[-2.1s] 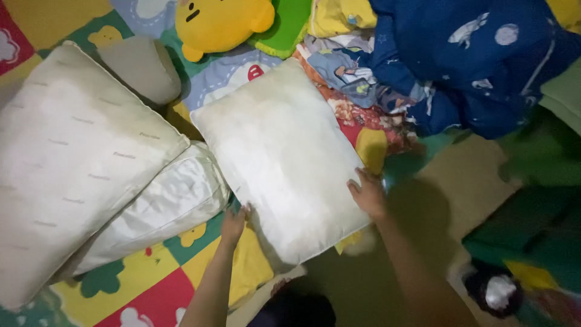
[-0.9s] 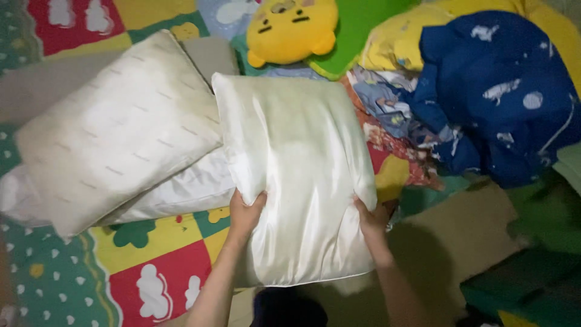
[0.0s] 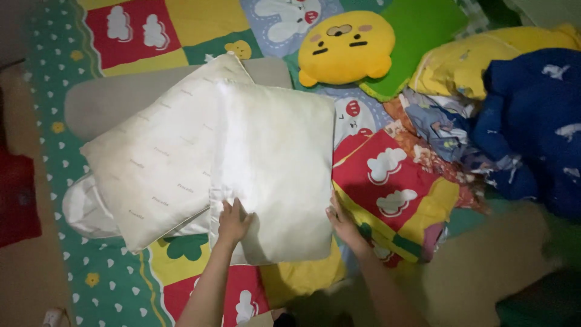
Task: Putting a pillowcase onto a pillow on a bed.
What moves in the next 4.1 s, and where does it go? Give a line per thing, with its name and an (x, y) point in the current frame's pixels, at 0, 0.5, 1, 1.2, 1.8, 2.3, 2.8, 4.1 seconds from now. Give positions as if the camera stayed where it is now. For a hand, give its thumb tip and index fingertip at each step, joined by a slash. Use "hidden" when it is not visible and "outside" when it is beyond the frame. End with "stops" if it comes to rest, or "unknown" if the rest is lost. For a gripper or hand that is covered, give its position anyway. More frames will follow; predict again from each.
colorful patchwork pillowcase: (392, 189) (392, 189) (392, 189) (392, 189) (401, 175) (470, 169) outside outside
left hand: (252, 216)/(235, 198) (286, 203)/(274, 181) (353, 204)/(352, 183) (353, 209)/(350, 192) (358, 215)/(360, 213) (381, 226)/(380, 213) (512, 247)/(483, 193) (548, 297)/(508, 241)
right hand: (327, 211)/(334, 190) (372, 215)/(379, 203) (406, 226)/(412, 217) (407, 230)/(411, 221) (424, 203)/(420, 204) (474, 205)/(462, 201) (498, 202)/(481, 196) outside

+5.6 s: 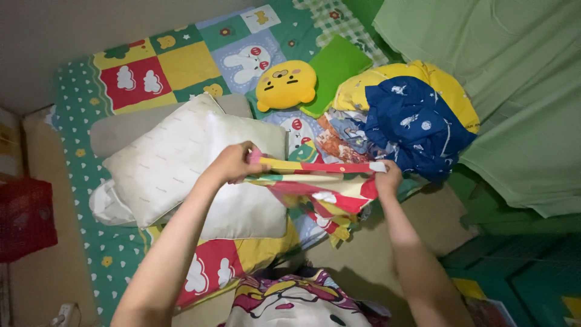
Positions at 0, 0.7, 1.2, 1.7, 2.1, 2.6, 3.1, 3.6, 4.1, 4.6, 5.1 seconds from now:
colorful patchwork pillowcase: (313, 184) (309, 179) (312, 177) (288, 172) (263, 154) (240, 74) (244, 81) (252, 102) (247, 100) (246, 90) (253, 99)
left hand: (266, 165)/(255, 155) (249, 151)/(249, 150) (260, 159)/(262, 146) (239, 151)/(240, 144) (216, 137)/(215, 130) (195, 57)/(188, 47) (201, 99)/(197, 82) (210, 128)/(209, 121) (201, 120)/(200, 119) (201, 108)/(203, 102) (208, 125)/(212, 113)
right hand: (379, 168)/(376, 162) (367, 157)/(371, 166) (384, 152)/(378, 152) (336, 171)/(338, 163) (316, 151)/(313, 148) (301, 68)/(300, 54) (292, 94)/(292, 88) (293, 137)/(290, 142) (291, 120)/(289, 123) (291, 115)/(291, 113) (301, 141)/(301, 138)

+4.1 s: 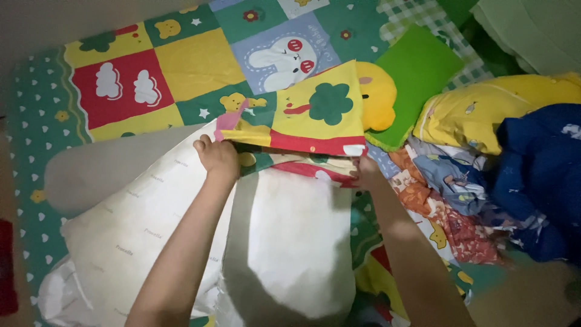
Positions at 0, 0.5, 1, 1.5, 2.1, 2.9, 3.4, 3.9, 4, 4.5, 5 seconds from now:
plain white satin pillow: (289, 247) (289, 247) (289, 247) (289, 247) (289, 247) (289, 247) (289, 247) (272, 256) (273, 256) (262, 238) (254, 233)
colorful patchwork pillowcase: (298, 123) (298, 109) (306, 121) (310, 121) (276, 125) (277, 136) (270, 153) (269, 160) (271, 163) (254, 150) (223, 155)
left hand: (226, 161)/(225, 158) (228, 143)/(232, 133) (242, 174)/(248, 153) (270, 179)/(263, 163) (183, 172)/(180, 165) (204, 191)/(193, 190) (202, 223)/(193, 222) (207, 243)/(196, 244) (217, 244)/(202, 250) (204, 207)/(182, 195) (179, 219)/(158, 229)
right hand: (359, 152)/(354, 155) (361, 145)/(359, 139) (367, 179)/(366, 172) (368, 181)/(364, 186) (354, 154)/(349, 156) (330, 200)/(328, 197) (337, 200)/(335, 206) (340, 214)/(343, 220) (339, 217)/(336, 216) (325, 182)/(322, 186) (266, 210)/(284, 179)

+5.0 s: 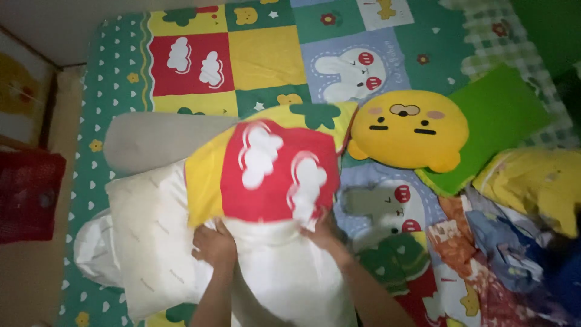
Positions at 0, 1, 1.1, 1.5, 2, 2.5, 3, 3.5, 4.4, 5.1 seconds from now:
plain white satin pillow: (281, 250) (268, 224) (268, 226) (269, 234) (254, 241) (243, 264) (254, 298) (267, 304) (260, 303) outside
colorful patchwork pillowcase: (271, 168) (274, 166) (273, 166) (281, 174) (269, 168) (266, 163) (281, 175) (291, 167) (284, 182) (282, 198)
left hand: (219, 221)/(199, 224) (232, 202)/(213, 198) (233, 203)/(215, 201) (236, 215)/(222, 213) (219, 214)/(212, 221) (214, 204)/(201, 200) (222, 210)/(214, 198) (219, 195)/(205, 199) (207, 224)/(205, 216) (235, 244)/(215, 224)
right hand: (298, 231)/(322, 203) (309, 229)/(325, 210) (314, 233)/(329, 213) (290, 225)/(308, 209) (287, 215)/(304, 201) (309, 228)/(319, 219) (346, 242)/(346, 237) (367, 226)/(376, 220) (339, 234)/(346, 222) (332, 242)/(337, 225)

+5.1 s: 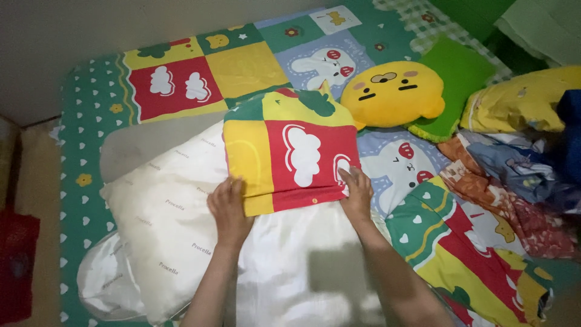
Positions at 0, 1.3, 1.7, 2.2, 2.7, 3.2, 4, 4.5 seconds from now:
plain white satin pillow: (300, 241) (303, 256) (303, 256) (303, 256) (303, 256) (303, 234) (308, 256) (303, 250)
colorful patchwork pillowcase: (290, 153) (293, 152) (293, 146) (295, 151) (297, 153) (291, 141) (298, 163) (292, 161)
left hand: (257, 201)/(237, 178) (277, 212)/(267, 180) (264, 194)/(267, 181) (268, 207)/(265, 200) (277, 216)/(268, 200) (256, 176)/(260, 159) (273, 211)/(264, 207) (243, 202)/(224, 185)
right hand: (341, 192)/(342, 173) (340, 202)/(335, 184) (343, 195)/(339, 178) (339, 205)/(339, 194) (321, 214)/(339, 184) (343, 188)/(339, 164) (345, 209)/(344, 195) (349, 202)/(366, 176)

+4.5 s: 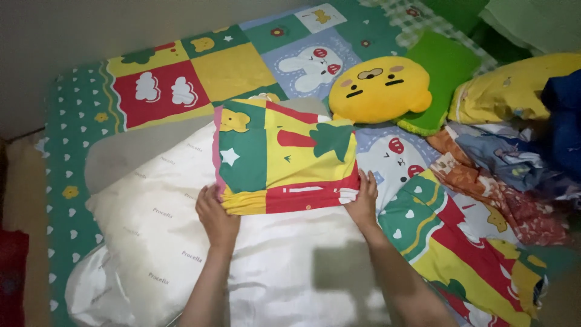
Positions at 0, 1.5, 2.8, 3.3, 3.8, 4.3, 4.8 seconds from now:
plain white satin pillow: (298, 245) (308, 252) (308, 281) (304, 263) (301, 257) (301, 252) (305, 260)
colorful patchwork pillowcase: (285, 159) (299, 161) (299, 189) (298, 173) (292, 178) (293, 184) (294, 191)
left hand: (238, 202)/(217, 185) (248, 200)/(223, 179) (238, 233)/(237, 231) (222, 190)/(226, 181) (233, 214)/(228, 208) (223, 192)/(212, 179) (231, 199)/(229, 206)
right hand: (343, 197)/(359, 170) (365, 197)/(380, 181) (372, 232)/(367, 229) (371, 196)/(366, 186) (368, 231)/(366, 214) (378, 181)/(383, 176) (357, 200)/(359, 206)

